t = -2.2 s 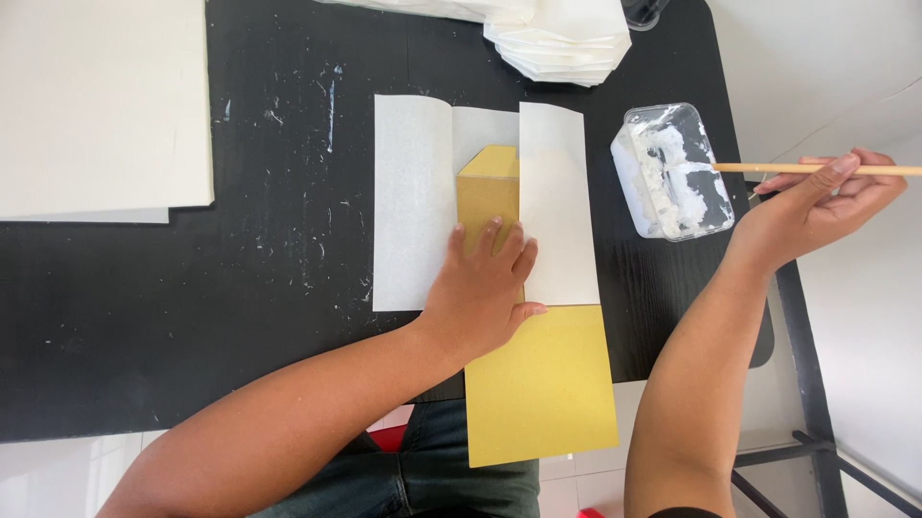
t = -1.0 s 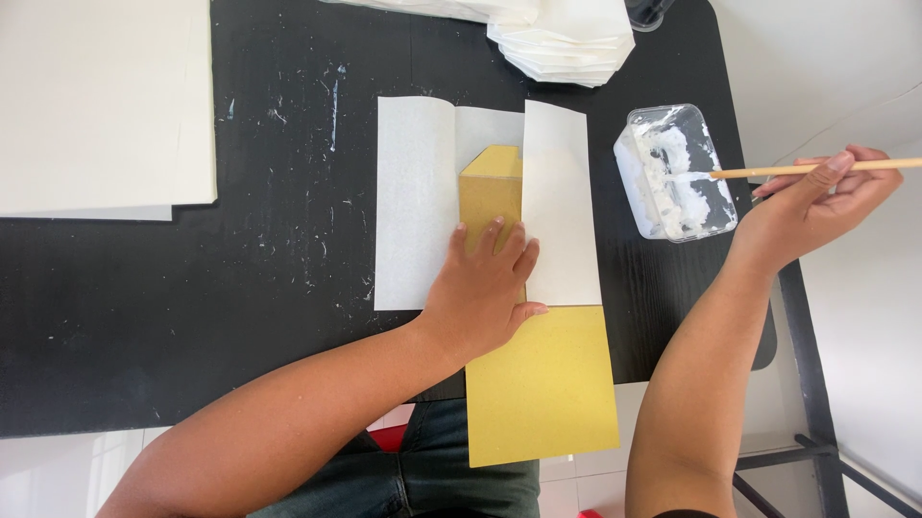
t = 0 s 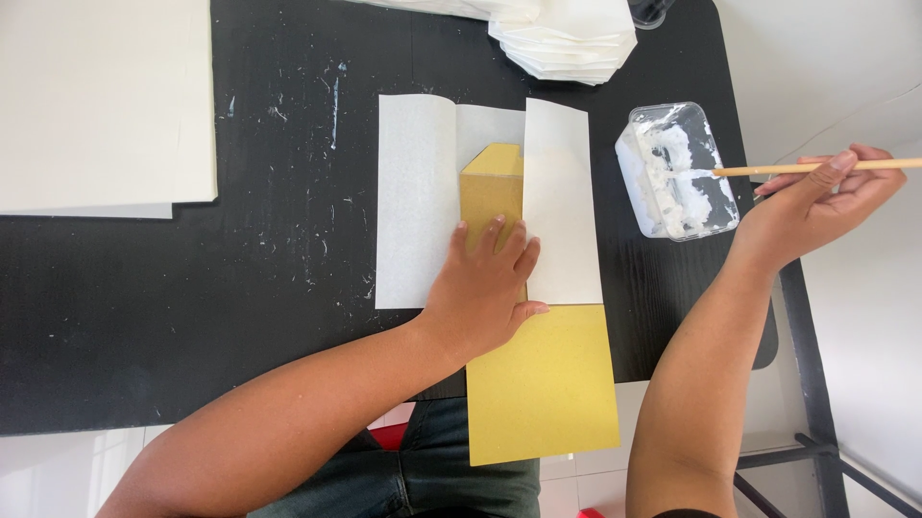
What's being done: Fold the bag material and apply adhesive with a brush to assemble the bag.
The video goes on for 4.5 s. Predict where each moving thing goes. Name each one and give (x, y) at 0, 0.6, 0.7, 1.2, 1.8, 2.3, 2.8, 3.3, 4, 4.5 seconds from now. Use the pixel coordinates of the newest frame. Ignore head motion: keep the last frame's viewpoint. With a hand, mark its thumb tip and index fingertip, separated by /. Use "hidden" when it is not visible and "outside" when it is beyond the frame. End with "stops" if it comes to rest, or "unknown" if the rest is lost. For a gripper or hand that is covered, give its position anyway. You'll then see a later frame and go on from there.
long wooden glue brush: (808, 168) (807, 166) (808, 169) (793, 159) (805, 165) (810, 168) (811, 177) (818, 176) (585, 74) (438, 108)
right hand: (856, 159)/(839, 155) (849, 157)/(837, 152) (859, 163)/(843, 156) (827, 144)/(831, 129) (849, 161)/(859, 135) (849, 159)/(849, 145) (862, 166)/(858, 151) (889, 176)/(874, 162) (615, 20)/(612, 35) (413, 115)/(424, 116)

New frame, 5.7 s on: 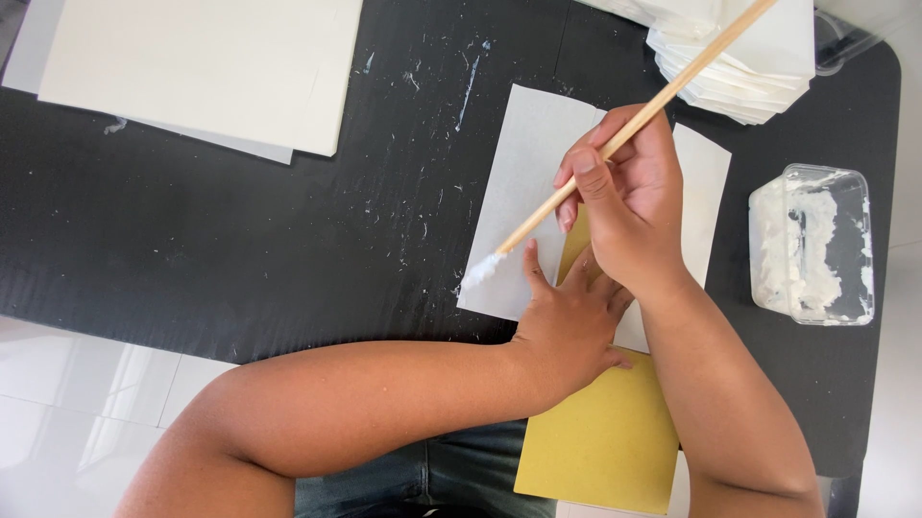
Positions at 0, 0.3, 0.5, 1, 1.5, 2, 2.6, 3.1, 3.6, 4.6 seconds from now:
long wooden glue brush: (619, 140) (612, 138) (602, 145) (599, 147) (637, 139) (625, 139) (611, 131) (602, 131) (627, 124) (616, 123)
right hand: (578, 149)/(595, 149) (565, 159)/(580, 157) (555, 171)/(567, 169) (554, 169)/(563, 167) (611, 139)/(619, 138) (594, 138)/(607, 139) (602, 121)/(592, 109) (595, 130)/(573, 79) (619, 121)/(606, 68) (601, 117)/(601, 100)

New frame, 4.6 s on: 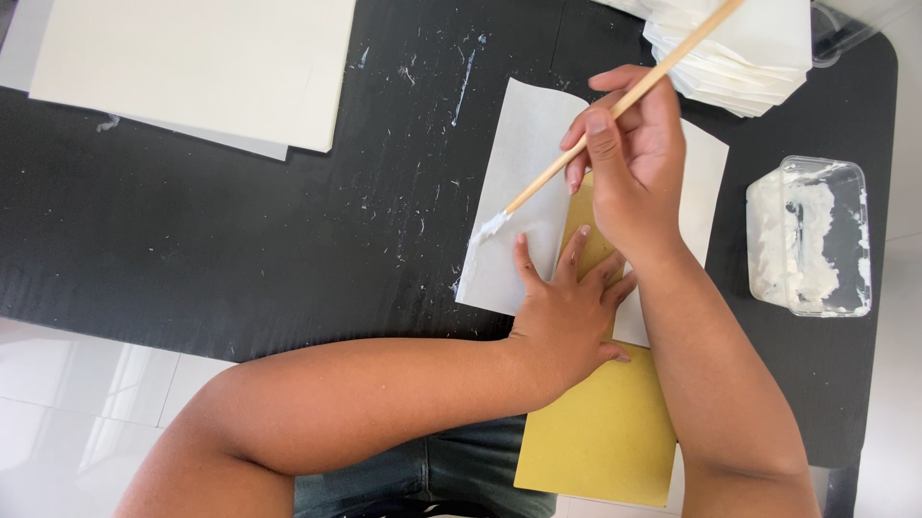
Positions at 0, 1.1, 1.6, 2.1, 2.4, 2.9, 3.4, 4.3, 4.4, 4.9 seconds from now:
long wooden glue brush: (611, 115) (670, 100) (653, 105) (656, 101) (654, 101) (606, 106) (629, 89) (622, 100) (634, 90) (648, 85)
right hand: (596, 109)/(595, 92) (640, 98)/(641, 90) (642, 92)/(644, 86) (654, 88)/(645, 57) (649, 89)/(643, 76) (608, 77)/(611, 85) (634, 73)/(630, 66) (637, 71)/(636, 70) (643, 69)/(641, 65) (650, 71)/(651, 72)

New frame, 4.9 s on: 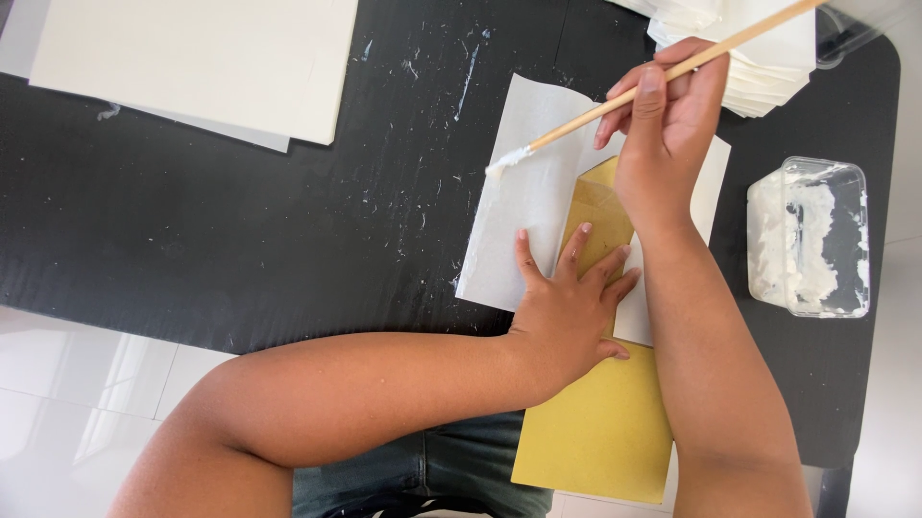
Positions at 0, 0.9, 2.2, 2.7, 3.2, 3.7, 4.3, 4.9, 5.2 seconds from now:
long wooden glue brush: (654, 82) (629, 95) (903, 108) outside outside outside (753, 61) (618, 53) (628, 47)
right hand: (656, 67)/(657, 68) (638, 72)/(637, 73) outside outside outside outside (850, 11)/(825, 8) (623, 27)/(616, 29) (642, 24)/(638, 22)

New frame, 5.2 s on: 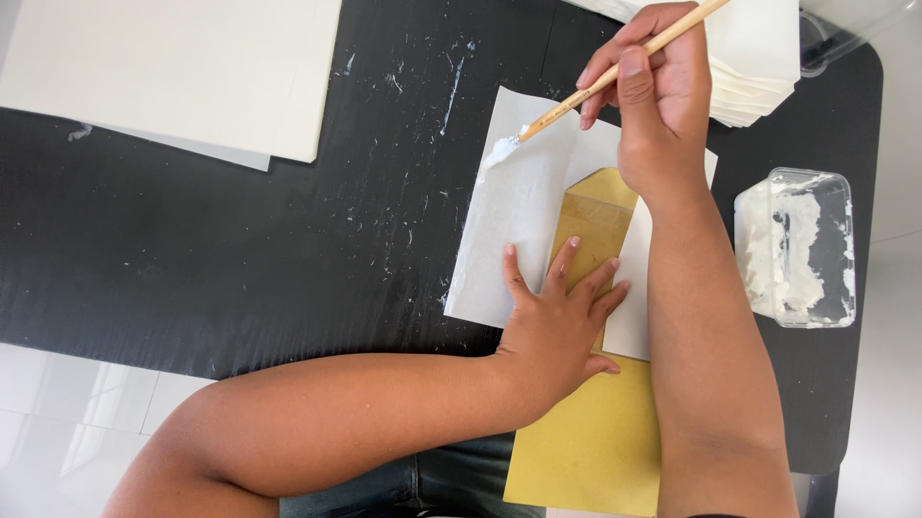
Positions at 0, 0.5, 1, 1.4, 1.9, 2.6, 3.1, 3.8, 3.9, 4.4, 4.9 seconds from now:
long wooden glue brush: (617, 70) (606, 83) (610, 74) (605, 80) (611, 77) (661, 51) (662, 48) (649, 49) (670, 34) outside outside
right hand: (631, 49)/(626, 45) (614, 60)/(611, 57) (624, 51)/(619, 48) (614, 55)/(611, 51) (624, 52)/(621, 50) (672, 31)/(671, 31) (674, 25)/(668, 27) (664, 25)/(657, 29) (669, 20)/(664, 25) outside outside

